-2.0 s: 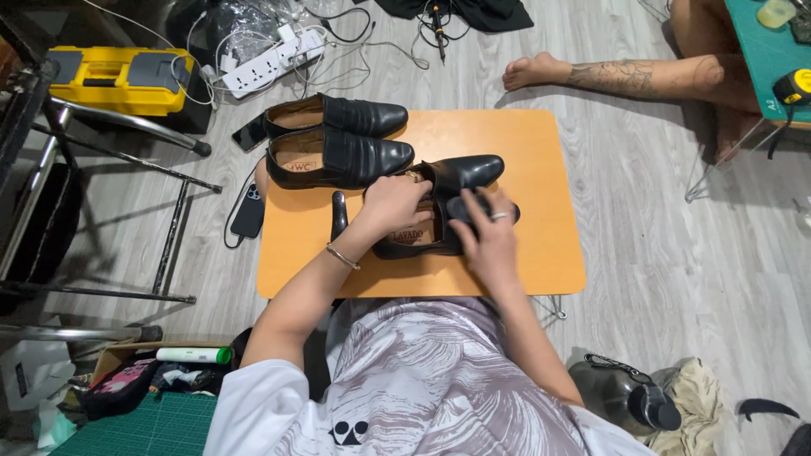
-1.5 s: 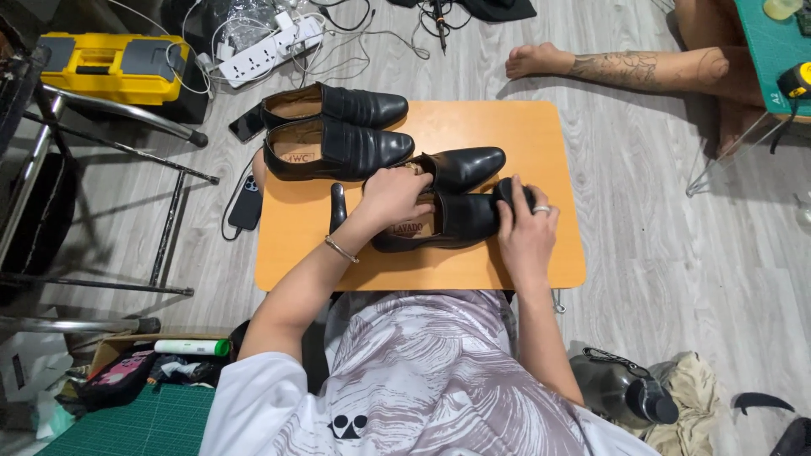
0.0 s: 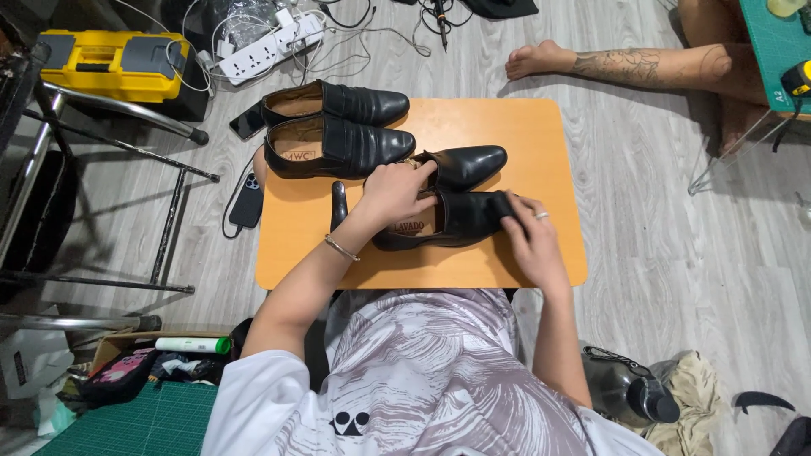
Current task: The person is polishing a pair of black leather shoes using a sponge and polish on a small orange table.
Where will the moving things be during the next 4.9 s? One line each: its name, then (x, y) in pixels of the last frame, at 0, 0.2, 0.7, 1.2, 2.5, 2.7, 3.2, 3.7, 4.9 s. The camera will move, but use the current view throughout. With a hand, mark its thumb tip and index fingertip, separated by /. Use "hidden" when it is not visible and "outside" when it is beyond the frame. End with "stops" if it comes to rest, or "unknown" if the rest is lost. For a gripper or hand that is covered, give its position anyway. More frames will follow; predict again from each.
black oval shoe polishing brush: (504, 206) (526, 204) (531, 207) (465, 231) (462, 209) (497, 204) (464, 214) (471, 237) (488, 207)
left hand: (433, 200)/(433, 169) (435, 200)/(434, 167) (434, 209)/(436, 164) (438, 209)/(445, 187) (432, 199)/(435, 188) stops
right hand: (505, 218)/(507, 190) (529, 213)/(534, 188) (532, 210)/(542, 188) (455, 241)/(468, 207) (453, 223)/(469, 189) (490, 212)/(509, 185) (456, 230)/(468, 196) (464, 250)/(477, 215) (483, 229)/(489, 191)

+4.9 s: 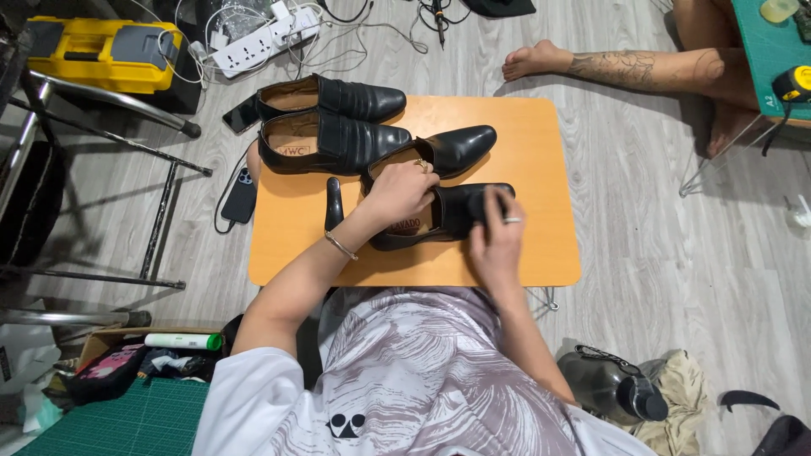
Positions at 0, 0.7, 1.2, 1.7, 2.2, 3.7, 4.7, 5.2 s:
black leather loafer with smooth toe: (431, 156) (431, 155) (433, 155) (433, 155) (434, 155) (441, 169) (438, 174) (436, 176)
black oval shoe polishing brush: (485, 205) (455, 203) (513, 199) (456, 212) (506, 199) (500, 200) (474, 204) (508, 209)
left hand: (429, 195)/(431, 187) (428, 193)/(430, 186) (430, 194)/(431, 188) (430, 197)/(431, 189) (434, 200)/(432, 192) (428, 196)/(436, 174) (426, 205)/(439, 177) (422, 212)/(418, 183)
right hand: (479, 227)/(487, 189) (461, 228)/(447, 198) (497, 215)/(515, 192) (449, 239)/(446, 211) (498, 210)/(504, 194) (498, 212)/(506, 187) (475, 225)/(479, 202) (501, 222)/(520, 200)

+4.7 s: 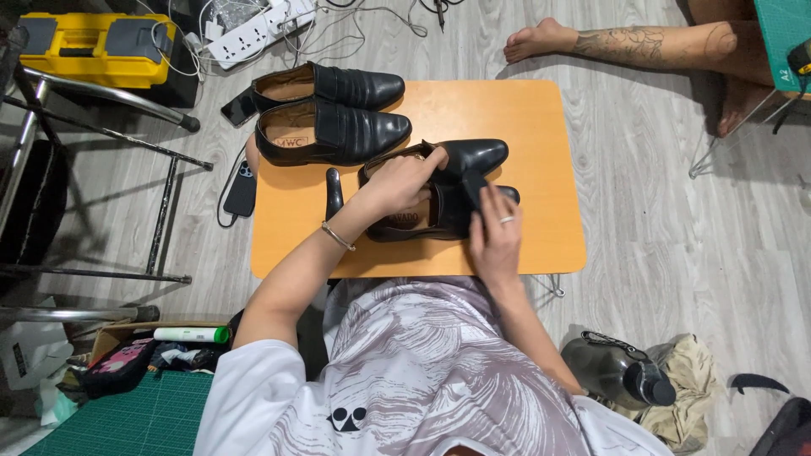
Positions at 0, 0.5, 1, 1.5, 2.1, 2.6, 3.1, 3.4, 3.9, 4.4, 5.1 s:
black leather loafer with smooth toe: (440, 212) (439, 211) (438, 213) (439, 211) (432, 223) (403, 230) stops
black leather loafer with smooth toe: (438, 161) (437, 163) (434, 162) (436, 162) (434, 172) (408, 181) stops
black oval shoe polishing brush: (476, 191) (512, 196) (478, 194) (498, 192) (535, 187) (503, 189) (497, 191) (494, 192) (484, 200) stops
left hand: (427, 194)/(440, 165) (424, 201)/(418, 171) (427, 198)/(426, 172) (426, 198)/(426, 168) (416, 202)/(411, 191) (382, 209)/(381, 198) (382, 206)/(386, 196) (372, 193)/(376, 190) (382, 215)/(383, 199) (381, 212)/(381, 202) (392, 211)/(381, 199)
right hand: (477, 213)/(481, 189) (505, 209)/(523, 185) (470, 212)/(481, 184) (493, 204)/(505, 181) (549, 198)/(553, 179) (527, 167)/(517, 160) (496, 205)/(507, 175) (493, 208)/(506, 178) (507, 198)/(504, 180) (495, 144)/(497, 130) (522, 101)/(496, 95)

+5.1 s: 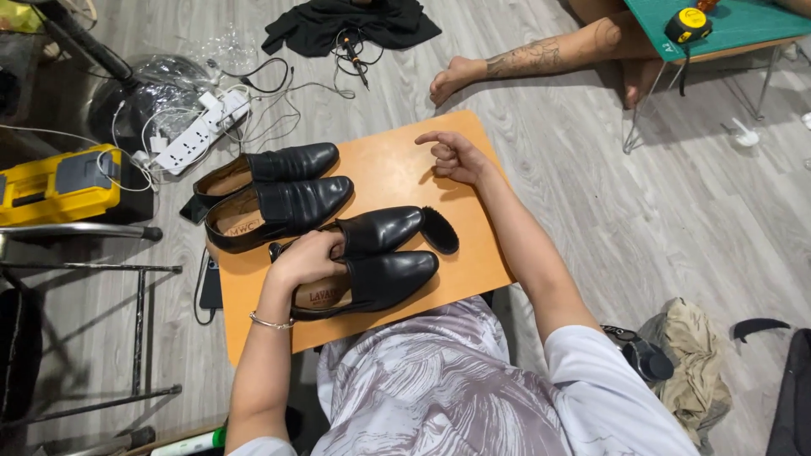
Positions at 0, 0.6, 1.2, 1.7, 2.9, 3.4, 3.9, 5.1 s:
black leather loafer with smooth toe: (361, 284) (363, 283) (362, 283) (363, 283) (364, 285) (362, 282) (362, 280) (377, 272)
black leather loafer with smooth toe: (351, 238) (353, 236) (351, 236) (350, 236) (350, 240) (349, 237) (349, 235) (366, 227)
black oval shoe polishing brush: (438, 231) (438, 231) (438, 231) (438, 231) (438, 231) (438, 231) (440, 227) (486, 215)
left hand: (348, 268)/(335, 260) (351, 269)/(337, 260) (345, 265)/(337, 257) (343, 265)/(338, 257) (344, 268)/(336, 260) (344, 265)/(337, 262) (344, 263)/(337, 265) (357, 256)/(353, 250)
right hand: (441, 137)/(418, 137) (437, 144)/(419, 145) (434, 148)/(425, 152) (418, 154)/(409, 156) (391, 200)/(379, 180) (446, 265)/(426, 199) (439, 260)/(420, 198) (493, 201)/(511, 204)

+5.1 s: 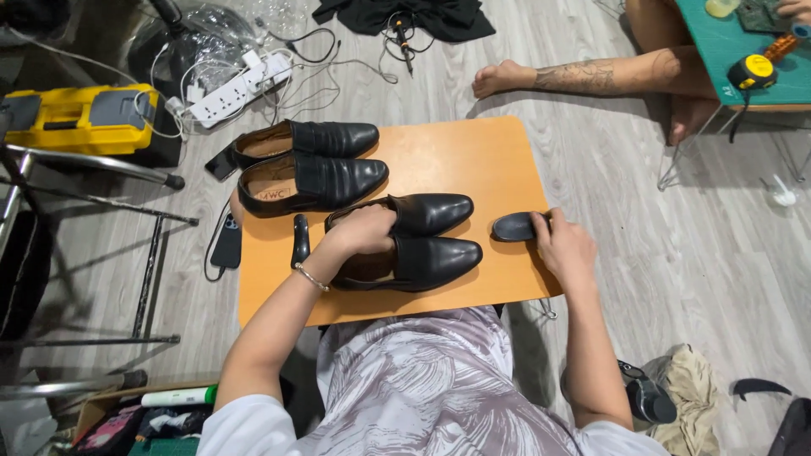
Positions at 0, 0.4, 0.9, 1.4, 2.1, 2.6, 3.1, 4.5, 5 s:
black oval shoe polishing brush: (517, 227) (508, 229) (418, 229) (407, 234) (427, 230) (423, 233) (420, 233) (468, 230) (436, 233)
left hand: (388, 244)/(384, 237) (387, 242)/(382, 237) (387, 245)/(382, 240) (391, 248)/(384, 241) (387, 245)/(381, 240) (387, 244)/(382, 241) (386, 245)/(384, 242) (370, 252)/(365, 242) (364, 252)/(365, 249)
right hand: (534, 215)/(549, 221) (497, 243)/(501, 211) (408, 245)/(406, 211) (395, 250)/(396, 212) (416, 250)/(413, 217) (412, 252)/(410, 216) (409, 251)/(408, 217) (456, 243)/(457, 213) (426, 251)/(425, 220)

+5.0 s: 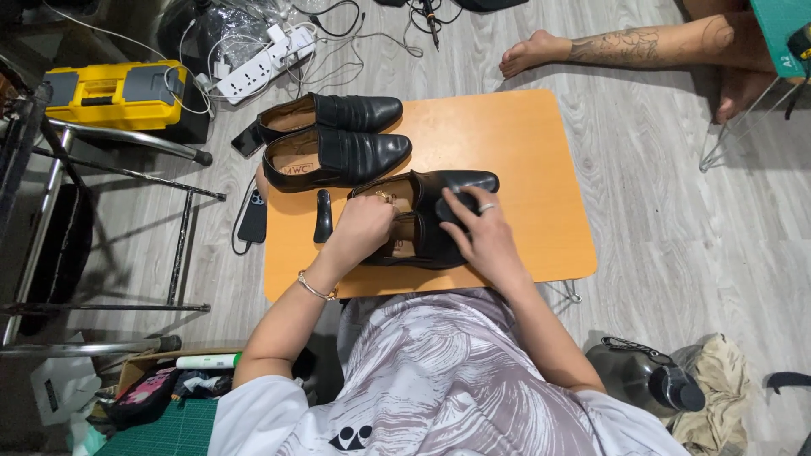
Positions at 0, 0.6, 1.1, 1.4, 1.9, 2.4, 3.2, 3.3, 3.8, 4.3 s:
black oval shoe polishing brush: (456, 208) (443, 213) (535, 200) (472, 202) (478, 203) (459, 210) (465, 208) (455, 210) (469, 205) (489, 213)
left hand: (383, 225)/(383, 223) (397, 221)/(405, 212) (400, 222)/(406, 214) (405, 223)/(406, 214) (409, 226)/(407, 212) (412, 231)/(410, 208) (408, 225)/(406, 216) stops
right hand: (445, 224)/(445, 192) (432, 228)/(431, 196) (524, 209)/(540, 177) (462, 222)/(469, 189) (468, 220)/(474, 188) (453, 227)/(451, 191) (464, 229)/(464, 195) (448, 233)/(447, 200) (463, 225)/(460, 196) (487, 233)/(480, 204)

